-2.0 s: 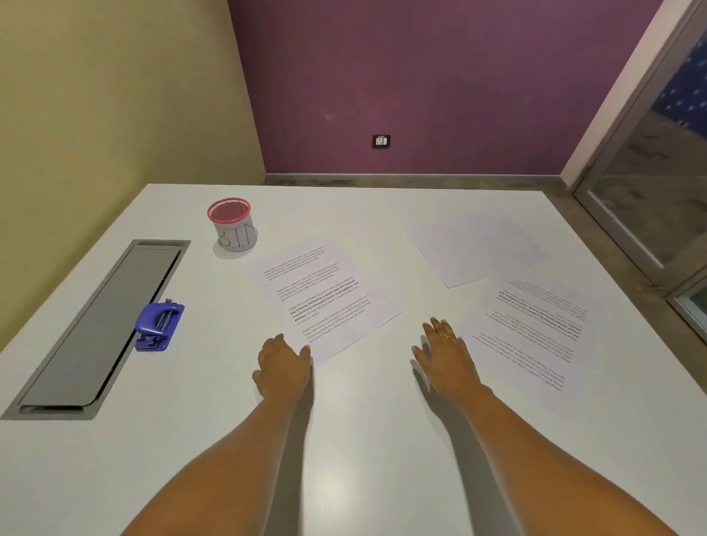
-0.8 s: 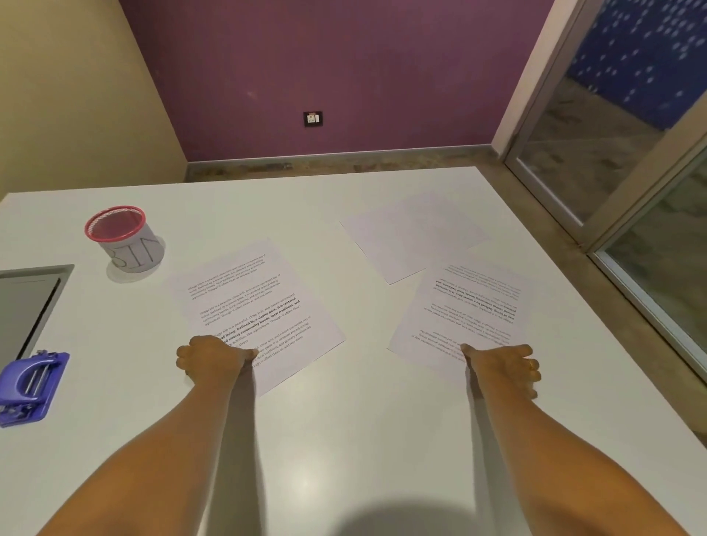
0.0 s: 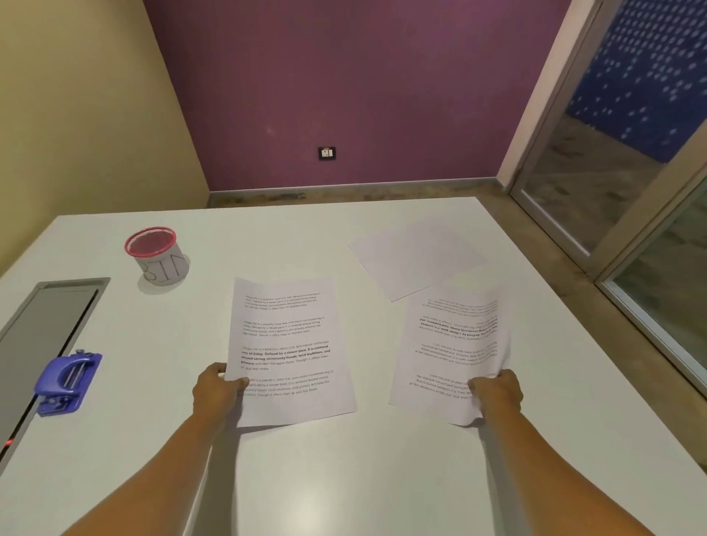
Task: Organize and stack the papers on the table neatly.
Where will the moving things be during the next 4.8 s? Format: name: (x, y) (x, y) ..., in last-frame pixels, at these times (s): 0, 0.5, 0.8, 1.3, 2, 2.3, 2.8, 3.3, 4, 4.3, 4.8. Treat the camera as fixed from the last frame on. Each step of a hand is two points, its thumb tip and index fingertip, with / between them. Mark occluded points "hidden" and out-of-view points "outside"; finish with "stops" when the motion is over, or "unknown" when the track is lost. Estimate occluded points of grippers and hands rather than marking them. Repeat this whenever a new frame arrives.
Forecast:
printed white paper sheet: (289, 349) (279, 360) (274, 367) (276, 405) (281, 412) (286, 408) (277, 404) (284, 402) (265, 405) (248, 383) (254, 331)
printed white paper sheet: (453, 350) (468, 361) (460, 332) (400, 404) (382, 422) (384, 420) (371, 419) (380, 398) (342, 399) (314, 397) (318, 372)
left hand: (246, 381)/(233, 373) (226, 399)/(227, 382) (214, 406)/(218, 388) (224, 422)/(240, 417) (229, 436)/(240, 427) (231, 436)/(242, 427) (227, 433)/(237, 423) (230, 435)/(240, 425) (248, 416)/(253, 409) (259, 420)/(259, 407) (261, 410)/(266, 380)
right hand: (471, 387)/(485, 380) (493, 387)/(504, 367) (487, 355)/(498, 328) (452, 380)/(442, 360) (406, 364)/(410, 337) (400, 413)/(442, 388) (392, 411)/(383, 364) (397, 408)/(438, 377) (383, 406)/(404, 381) (354, 408)/(366, 375) (363, 375)/(377, 366)

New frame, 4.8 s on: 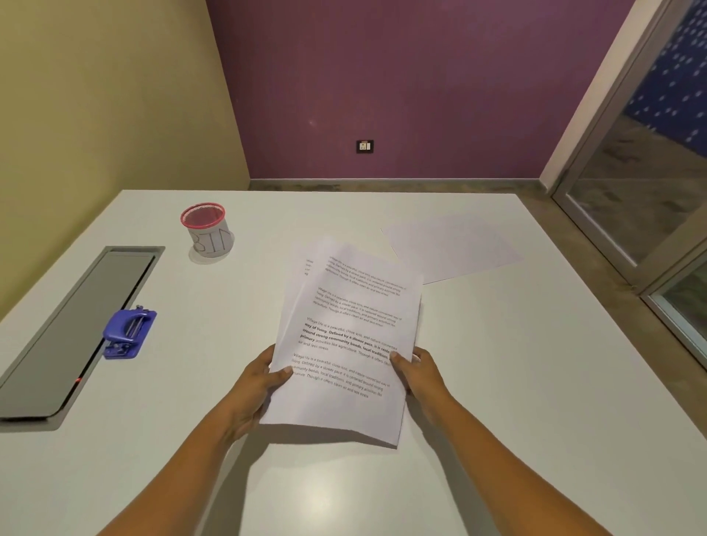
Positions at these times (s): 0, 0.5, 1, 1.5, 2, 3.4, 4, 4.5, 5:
printed white paper sheet: (294, 298) (262, 290) (274, 271) (278, 265) (276, 271) (238, 285) hidden hidden hidden
printed white paper sheet: (350, 340) (339, 339) (329, 326) (330, 321) (329, 328) (302, 355) (287, 337) (300, 346) (325, 378)
printed white paper sheet: (453, 245) (453, 245) (453, 245) (453, 245) (441, 246) (415, 296) (423, 260) (409, 209) (331, 293)
left hand: (294, 372)/(300, 346) (299, 347)/(294, 321) (287, 322)/(283, 299) (292, 318)/(291, 300) (291, 324)/(290, 307) (262, 356)/(258, 330) (249, 342)/(240, 317) (256, 356)/(255, 331) (270, 367)/(265, 345)
right hand: (390, 352)/(404, 347) (393, 343)/(395, 327) (396, 328)/(395, 323) (415, 290)/(416, 279) (430, 322)/(421, 307) (460, 404)/(443, 371) (468, 241)/(461, 245) (500, 141)/(496, 141) (405, 353)/(408, 350)

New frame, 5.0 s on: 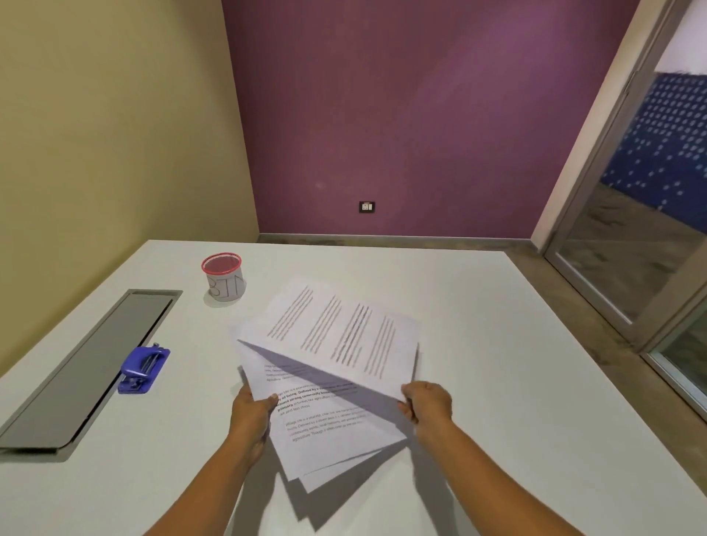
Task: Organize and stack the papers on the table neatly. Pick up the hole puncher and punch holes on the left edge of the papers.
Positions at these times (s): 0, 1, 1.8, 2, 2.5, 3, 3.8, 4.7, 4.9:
printed white paper sheet: (326, 414) (329, 462) (338, 467) (344, 456) hidden hidden hidden hidden hidden
printed white paper sheet: (335, 334) (325, 364) (342, 347) (347, 352) (343, 329) (359, 325) (358, 330) (360, 322) (360, 328)
left hand: (276, 401)/(272, 381) (299, 370)/(294, 342) (317, 363)/(318, 332) (301, 359)/(293, 329) (285, 341)/(286, 321) (297, 327)/(295, 309) (298, 330)/(297, 318) (298, 326)/(298, 313) (297, 333)/(296, 322)
right hand: (402, 391)/(404, 389) (375, 377)/(386, 384) (388, 351)/(365, 360) (382, 366)/(378, 356) (391, 343)/(392, 332) (394, 334)/(397, 320) (398, 328)/(402, 315) (414, 313)/(412, 303) (415, 322)/(412, 317)

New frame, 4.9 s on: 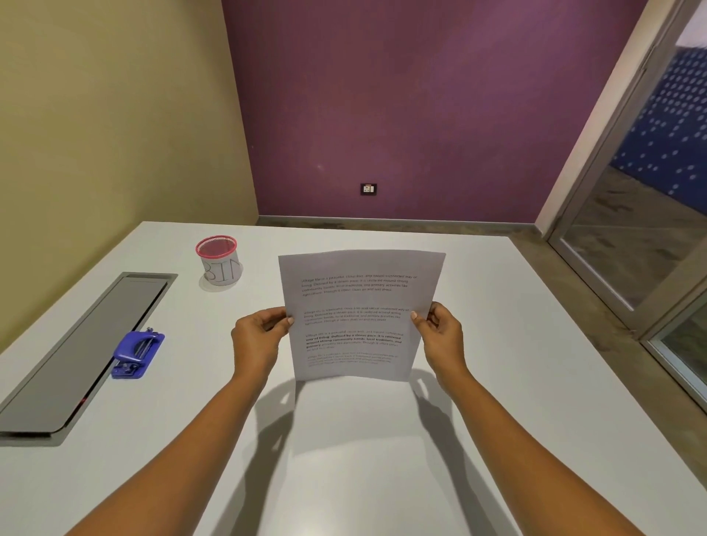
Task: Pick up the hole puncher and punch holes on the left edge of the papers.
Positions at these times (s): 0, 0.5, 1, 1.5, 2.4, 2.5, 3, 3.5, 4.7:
printed white paper sheet: (357, 316) (356, 314) (357, 313) (357, 317) (356, 289) (356, 289) (357, 305) (353, 336) (356, 339)
left hand: (292, 321)/(291, 309) (291, 320)/(290, 307) (291, 317)/(290, 305) (289, 320)/(294, 310) (268, 305)/(262, 297) (263, 299)/(256, 284) (267, 317)/(265, 305) (269, 332)/(268, 322) (269, 333)/(270, 316)
right hand: (414, 311)/(411, 306) (418, 311)/(414, 310) (420, 310)/(417, 310) (420, 327)/(425, 317) (429, 332)/(426, 323) (436, 325)/(433, 317) (446, 324)/(440, 315) (434, 336)/(431, 327) (437, 337)/(436, 328)

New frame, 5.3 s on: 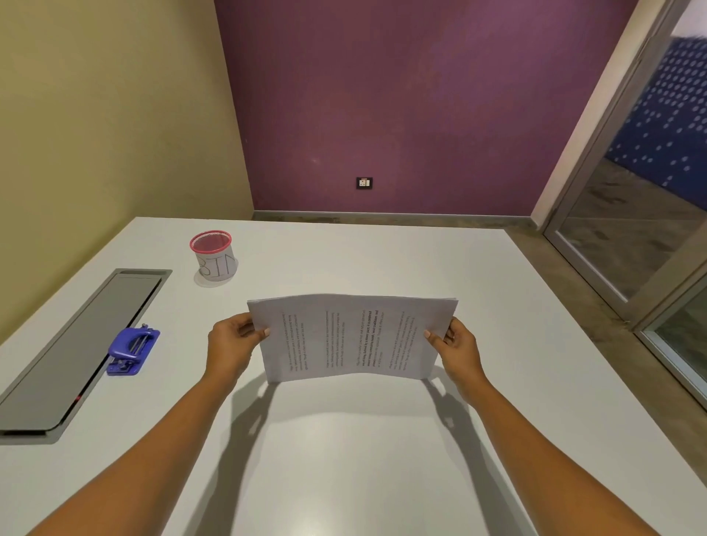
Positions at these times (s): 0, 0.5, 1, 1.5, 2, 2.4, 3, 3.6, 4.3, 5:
printed white paper sheet: (351, 336) (355, 330) (366, 335) (367, 300) (363, 281) (355, 309) (359, 313) (357, 316) (346, 307) (338, 284)
left hand: (267, 333)/(265, 316) (260, 329)/(266, 316) (273, 336)/(276, 328) (290, 344)/(288, 335) (293, 305)/(292, 294) (292, 311)/(293, 300) (296, 314)/(298, 304) (296, 311)/(297, 300) (285, 303)/(291, 295) (274, 311)/(262, 308)
right hand: (427, 330)/(430, 316) (443, 332)/(457, 326) (388, 366)/(393, 380) (411, 333)/(408, 328) (417, 298)/(413, 293) (414, 305)/(410, 304) (416, 312)/(413, 308) (419, 309)/(415, 309) (420, 317)/(431, 310) (411, 324)/(408, 313)

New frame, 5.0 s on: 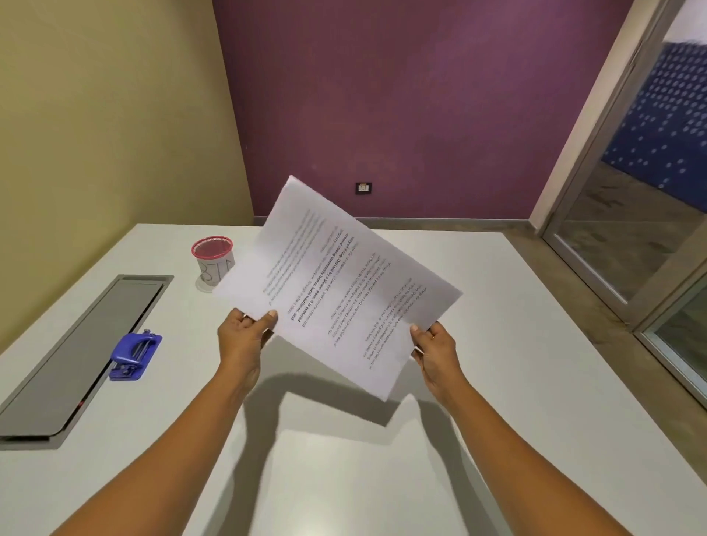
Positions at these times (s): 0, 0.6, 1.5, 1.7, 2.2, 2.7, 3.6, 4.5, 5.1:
printed white paper sheet: (338, 287) (346, 326) (349, 339) (348, 340) (351, 343) (328, 340) (350, 337) (339, 367) (335, 367)
left hand: (275, 315)/(263, 311) (272, 342)/(272, 328) (276, 325)/(278, 319) (274, 321)/(276, 315) (275, 323)/(278, 317) (262, 323)/(267, 321) (259, 365)/(266, 362) (193, 386)/(195, 389) (137, 347)/(125, 342)
right hand: (411, 326)/(407, 316) (427, 327)/(420, 317) (427, 333)/(421, 323) (427, 331)/(423, 319) (424, 335)/(426, 322) (409, 379)/(409, 383) (389, 372)/(391, 377) (384, 371)/(383, 374) (381, 370)/(381, 376)

